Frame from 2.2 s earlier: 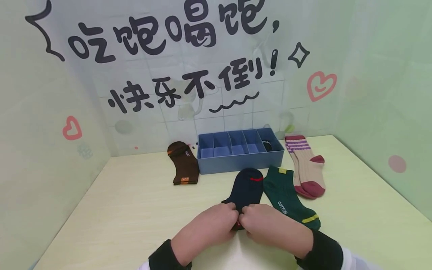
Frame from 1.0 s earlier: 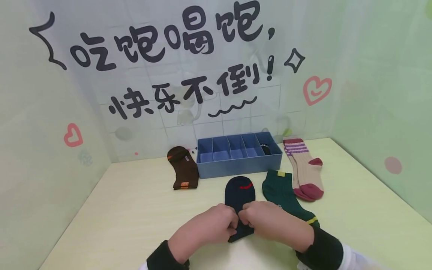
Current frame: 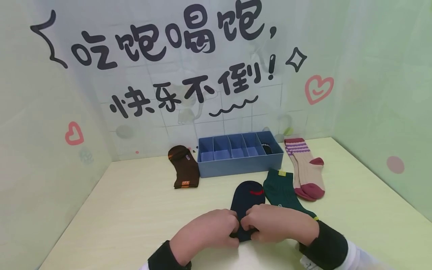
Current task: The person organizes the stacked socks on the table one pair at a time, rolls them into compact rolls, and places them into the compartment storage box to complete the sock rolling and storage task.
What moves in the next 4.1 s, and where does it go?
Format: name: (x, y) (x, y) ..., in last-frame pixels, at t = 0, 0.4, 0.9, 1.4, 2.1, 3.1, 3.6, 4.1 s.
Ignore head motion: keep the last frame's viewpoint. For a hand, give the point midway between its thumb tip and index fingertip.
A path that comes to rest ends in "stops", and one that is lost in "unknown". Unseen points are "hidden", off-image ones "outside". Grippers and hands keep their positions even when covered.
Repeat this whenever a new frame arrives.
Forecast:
navy sock pair with red stripe: (244, 206) (242, 210) (242, 210) (240, 211) (244, 212) (242, 208) (243, 206) (238, 212)
left hand: (229, 237) (234, 245) (232, 241) (232, 236) (237, 232) (235, 230) (238, 222) (238, 231)

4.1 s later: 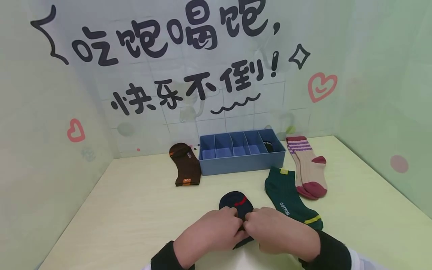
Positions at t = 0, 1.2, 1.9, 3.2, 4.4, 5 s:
navy sock pair with red stripe: (240, 211) (239, 208) (242, 228) (239, 229) (238, 225) (237, 222)
left hand: (239, 230) (235, 227) (238, 240) (232, 233) (230, 237) (229, 226)
right hand: (249, 234) (245, 229) (250, 244) (249, 238) (249, 233) (246, 229)

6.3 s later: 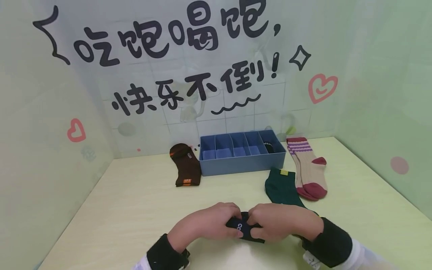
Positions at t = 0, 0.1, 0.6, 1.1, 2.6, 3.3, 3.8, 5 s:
navy sock pair with red stripe: (244, 227) (245, 227) (244, 225) (240, 228) (247, 243) (247, 246) (247, 239) hidden
left hand: (237, 226) (238, 226) (236, 222) (234, 226) (239, 234) (239, 238) (239, 225) (241, 202)
right hand: (248, 232) (248, 231) (247, 222) (243, 228) (247, 243) (246, 243) (245, 234) (248, 149)

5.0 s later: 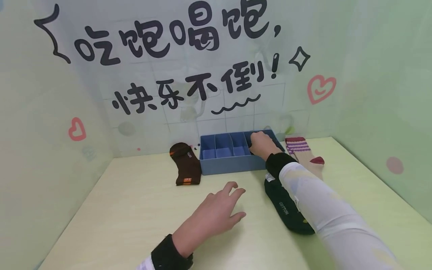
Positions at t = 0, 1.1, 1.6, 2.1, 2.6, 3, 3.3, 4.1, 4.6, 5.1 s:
green sock pair with yellow stripe: (282, 204) hidden (263, 207) (251, 202) (249, 207) (246, 204) (238, 197) (230, 199) (238, 199) (237, 198)
left hand: (241, 201) (240, 203) (236, 211) (238, 230) (243, 234) (242, 230) (234, 224) stops

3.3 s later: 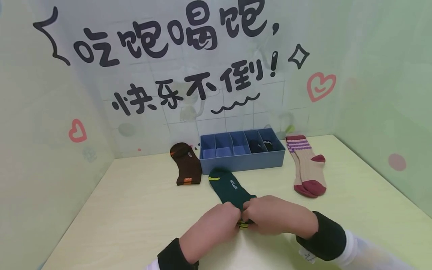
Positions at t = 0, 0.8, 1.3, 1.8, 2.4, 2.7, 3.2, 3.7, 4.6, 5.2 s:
green sock pair with yellow stripe: (236, 196) (227, 197) (235, 197) (235, 196) (234, 195) (235, 194) stops

